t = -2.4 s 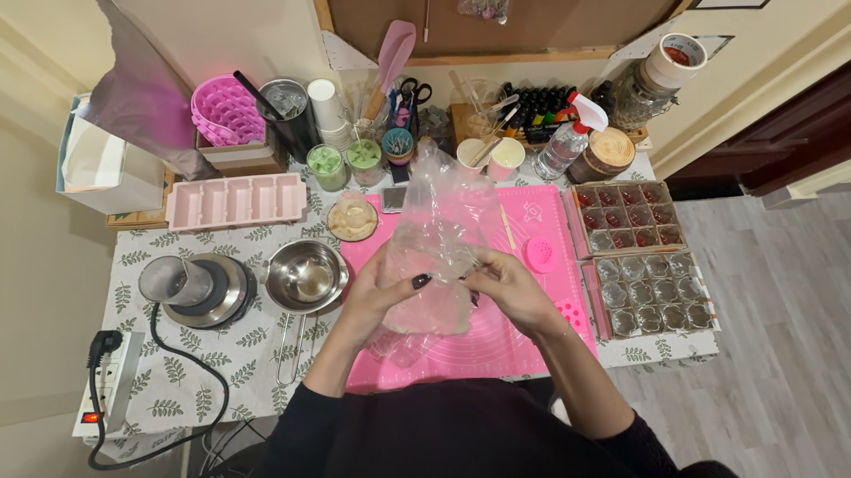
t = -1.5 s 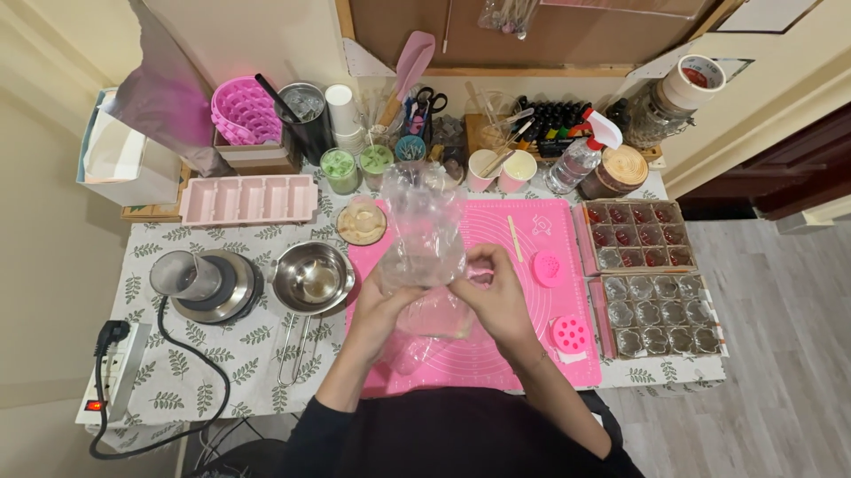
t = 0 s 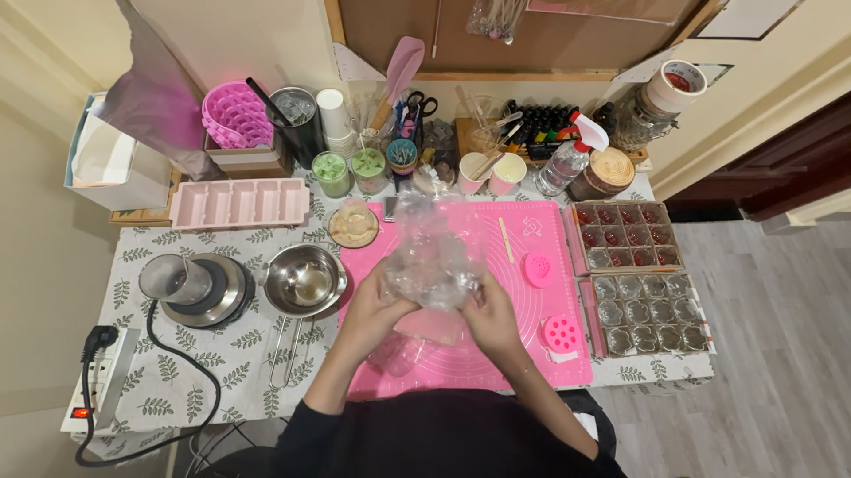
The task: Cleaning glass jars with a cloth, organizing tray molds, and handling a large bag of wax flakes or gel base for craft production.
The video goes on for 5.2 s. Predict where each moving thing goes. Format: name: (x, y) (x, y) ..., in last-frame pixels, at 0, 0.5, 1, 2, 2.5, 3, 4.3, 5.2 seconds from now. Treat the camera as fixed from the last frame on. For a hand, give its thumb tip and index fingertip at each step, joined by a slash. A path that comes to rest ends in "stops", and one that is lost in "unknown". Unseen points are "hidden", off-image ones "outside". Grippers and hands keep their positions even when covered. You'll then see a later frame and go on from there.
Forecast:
clear plastic bag: (432, 272) (435, 279) (425, 279) (432, 284) (436, 286) (432, 283) (384, 326) (384, 326)
translucent chunk of gel wax: (432, 275) (432, 277) (422, 274) (431, 284) (435, 286) (427, 270) (373, 324) (377, 324)
left hand: (417, 299)/(414, 261) (429, 301)/(419, 269) (411, 296)/(407, 267) (407, 306)/(414, 267) (418, 306)/(421, 272) (411, 293)/(420, 279) (338, 352)/(338, 316) (337, 360)/(346, 324)
right hand: (458, 295)/(453, 274) (457, 281)/(451, 280) (455, 285)/(453, 291) (463, 299)/(457, 297) (468, 298)/(463, 301) (458, 280)/(457, 305) (390, 337)/(381, 315) (404, 327)/(411, 335)

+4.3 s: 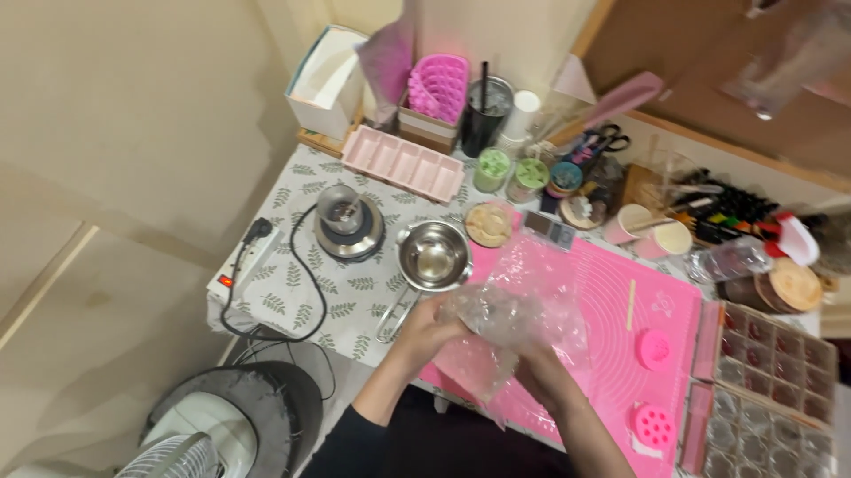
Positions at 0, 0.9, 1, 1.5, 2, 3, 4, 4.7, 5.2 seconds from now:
clear plastic bag: (509, 323) (507, 323) (506, 322) (512, 323) (518, 315) (525, 298) (545, 294) (524, 290) (535, 302)
translucent chunk of gel wax: (500, 316) (501, 318) (498, 316) (507, 315) (522, 299) (530, 280) (557, 281) (536, 289) (539, 294)
left hand: (473, 324)/(478, 293) (466, 329)/(478, 303) (465, 328)/(478, 302) (479, 320)/(489, 298) (489, 312)/(501, 309) (510, 298)/(515, 301) (521, 292)/(524, 296) (511, 303)/(518, 285) (532, 313)/(534, 287)
right hand: (505, 335)/(497, 312) (517, 334)/(517, 345) (522, 332)/(521, 346) (533, 338)/(533, 327) (537, 316)/(529, 315) (566, 315)/(565, 288) (577, 305)/(568, 301) (560, 325)/(567, 287) (575, 308)/(568, 286)

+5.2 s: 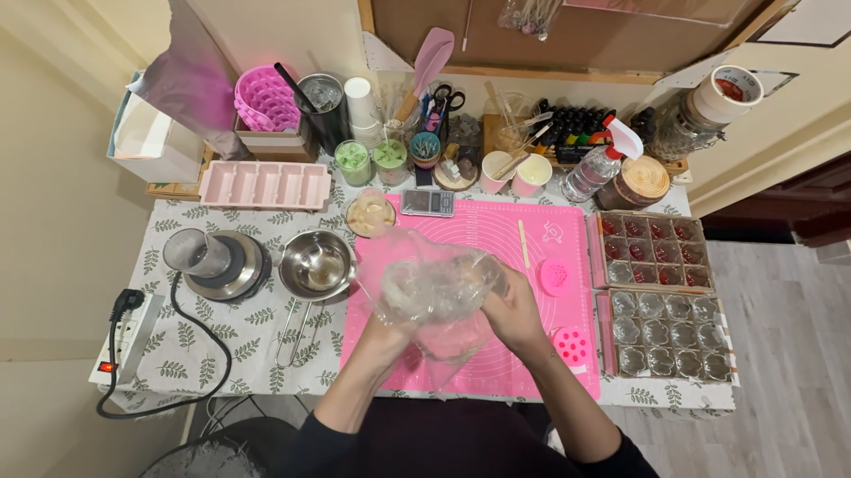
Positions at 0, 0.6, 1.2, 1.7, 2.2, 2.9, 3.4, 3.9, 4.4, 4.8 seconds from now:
clear plastic bag: (432, 295) (430, 292) (423, 293) (431, 294) (421, 295) (427, 307) (417, 290) (422, 304) (428, 310) (430, 322)
translucent chunk of gel wax: (433, 285) (430, 284) (423, 283) (430, 283) (420, 283) (426, 291) (414, 278) (415, 294) (424, 296) (429, 311)
left hand: (434, 307)/(433, 277) (434, 297)/(436, 278) (421, 300)/(422, 279) (434, 311)/(442, 299) (411, 303)/(415, 282) (419, 310)/(421, 291) (417, 299)/(423, 291) (420, 308)/(422, 287) (414, 311)/(421, 300) (422, 331)/(421, 309)
right hand: (468, 287)/(457, 267) (469, 281)/(461, 277) (475, 294)/(453, 274) (486, 274)/(477, 294) (466, 273)/(453, 268) (473, 287)/(462, 280) (459, 285)/(450, 281) (463, 293)/(450, 280) (453, 302)/(437, 286) (460, 307)/(444, 286)

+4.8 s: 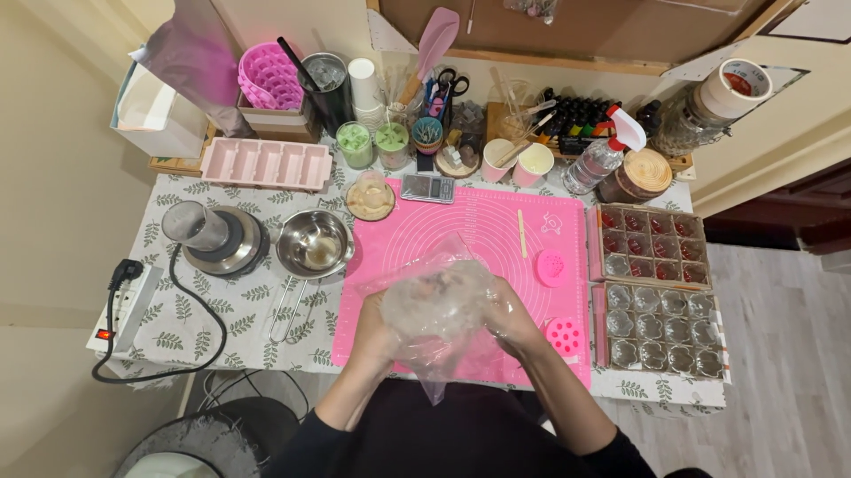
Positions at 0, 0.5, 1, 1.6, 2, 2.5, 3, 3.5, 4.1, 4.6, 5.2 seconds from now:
clear plastic bag: (436, 308) (437, 308) (433, 295) (432, 297) (395, 291) (397, 279) (388, 272) (394, 279) (387, 277) (393, 273) (402, 269)
translucent chunk of gel wax: (436, 297) (436, 292) (431, 274) (428, 277) (383, 272) (363, 252) (346, 247) (347, 257) (342, 257) (348, 254) (357, 252)
left hand: (428, 315)/(429, 294) (426, 312)/(431, 301) (429, 301)/(428, 304) (425, 314)/(426, 312) (404, 302)/(407, 289) (381, 272)/(390, 260) (376, 263)/(394, 256) (381, 268)/(399, 261) (365, 264)/(385, 257) (355, 261)/(386, 249) (367, 260)/(389, 251)
right hand: (468, 297)/(454, 274) (460, 303)/(443, 289) (453, 295)/(443, 288) (445, 309)/(441, 253) (407, 287)/(400, 252) (370, 255)/(387, 224) (353, 254)/(379, 207) (354, 239)/(378, 226) (357, 243)/(384, 223) (378, 235)/(388, 239) (389, 229)/(396, 238)

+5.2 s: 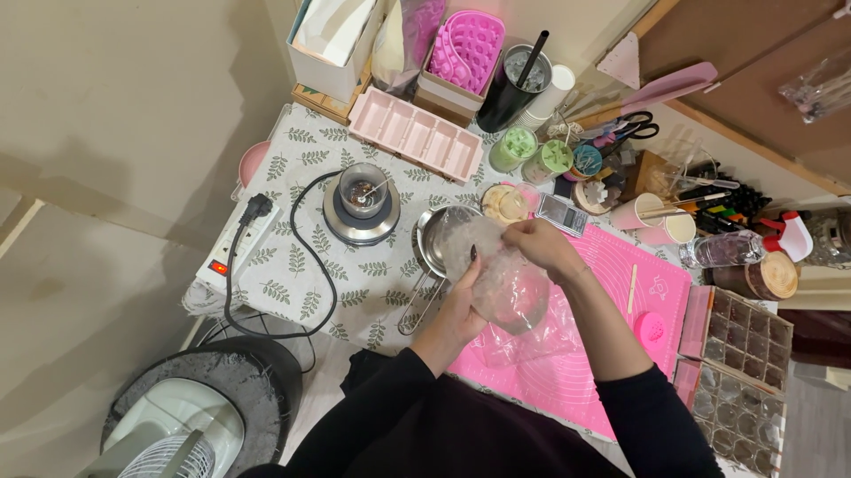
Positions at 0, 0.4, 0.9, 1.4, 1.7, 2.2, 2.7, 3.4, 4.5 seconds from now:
clear plastic bag: (503, 279) (503, 280) (499, 281) (495, 280) (492, 279) (493, 278) (497, 279) (496, 280) (533, 317)
translucent chunk of gel wax: (468, 246) (466, 246) (462, 250) (456, 250) (452, 249) (448, 245) (435, 249) stops
left hand: (473, 257)/(494, 256) (478, 261)/(492, 257) (475, 262)/(488, 256) (474, 264)/(482, 255) (465, 260)/(477, 257) (454, 258)/(468, 258) (457, 257)/(470, 252) (456, 260)/(466, 259) (528, 314)/(529, 316)
right hand: (506, 237)/(503, 246) (503, 238)/(499, 236) (501, 240)/(503, 224) (502, 241)/(493, 232) (502, 243)/(492, 233) (496, 238)/(483, 230) (502, 231)/(488, 224) (501, 233)/(488, 227) (574, 327)/(563, 302)

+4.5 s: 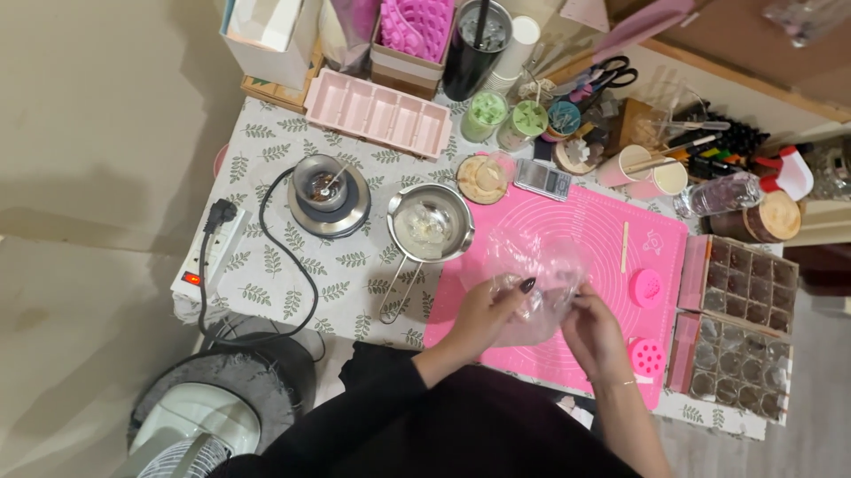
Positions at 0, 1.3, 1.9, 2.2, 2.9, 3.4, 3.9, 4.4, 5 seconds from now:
clear plastic bag: (529, 289) (464, 324) (463, 321) (462, 323) (462, 321) (460, 320) (460, 321) (462, 322) (493, 331)
translucent chunk of gel wax: (428, 223) (435, 220) (433, 214) (428, 225) (427, 224) (427, 225) (429, 224) (433, 223) (453, 222)
left hand: (521, 288)/(525, 289) (424, 360)/(437, 352) (422, 355)/(435, 347) (424, 356)/(435, 350) (426, 354)/(436, 353) (427, 354)/(438, 353) (427, 354)/(437, 351) (424, 356)/(435, 351) (453, 361)/(462, 356)
right hand: (573, 297)/(563, 271) (453, 213)/(459, 210) (447, 212)/(450, 202) (444, 232)/(431, 208) (449, 227)/(442, 229) (462, 236)/(465, 235) (463, 234)/(454, 233) (476, 235)/(468, 232) (527, 231)/(527, 231)

